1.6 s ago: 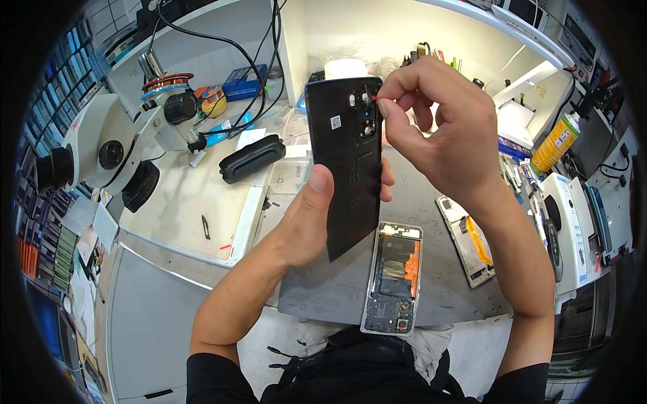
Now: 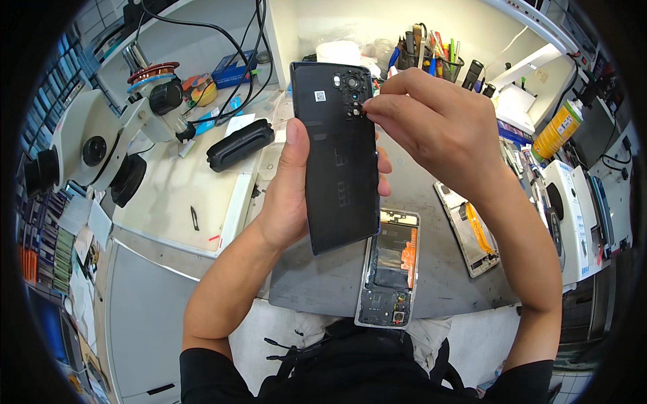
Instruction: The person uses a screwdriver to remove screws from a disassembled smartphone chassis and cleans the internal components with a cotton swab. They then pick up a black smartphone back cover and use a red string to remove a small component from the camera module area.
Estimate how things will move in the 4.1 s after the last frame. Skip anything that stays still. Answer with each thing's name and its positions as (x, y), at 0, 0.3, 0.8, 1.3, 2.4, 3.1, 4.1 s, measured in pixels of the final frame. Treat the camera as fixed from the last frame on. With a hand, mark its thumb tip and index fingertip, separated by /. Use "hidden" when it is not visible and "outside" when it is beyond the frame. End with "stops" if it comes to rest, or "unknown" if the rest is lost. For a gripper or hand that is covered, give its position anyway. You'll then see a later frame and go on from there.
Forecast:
black smartphone back cover: (337, 155) (340, 159) (298, 143) (320, 145) (360, 166) stops
metal tweezers: hidden hidden (529, 242) (529, 238) (481, 147) (478, 155) (476, 156)
left hand: (268, 113)/(374, 131) (277, 113)/(371, 135) (245, 99)/(327, 106) (251, 100)/(350, 112) (259, 126)/(404, 146) (254, 129)/(404, 147) (254, 129)/(403, 146)
right hand: (388, 117)/(383, 111) (382, 113)/(385, 106) (521, 137)/(523, 133) (534, 250)/(540, 247) (480, 148)/(446, 127) (470, 158)/(440, 129) (473, 153)/(440, 130)

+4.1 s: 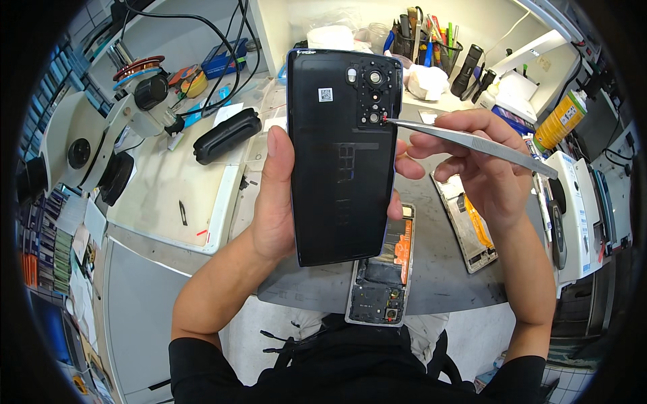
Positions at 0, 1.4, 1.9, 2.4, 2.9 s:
black smartphone back cover: (343, 157) (322, 134) (408, 182) (570, 267) (583, 244)
metal tweezers: (475, 143) (522, 225) (525, 227) hidden hidden
left hand: (228, 120)/(394, 132) (259, 92)/(347, 87) (408, 227)/(417, 66) (556, 397)/(619, 244) (402, 307)/(420, 230)
right hand: (472, 140)/(435, 115) (519, 198)/(515, 184) (552, 189)/(543, 169) (606, 272)/(604, 235) (561, 329)/(543, 223)

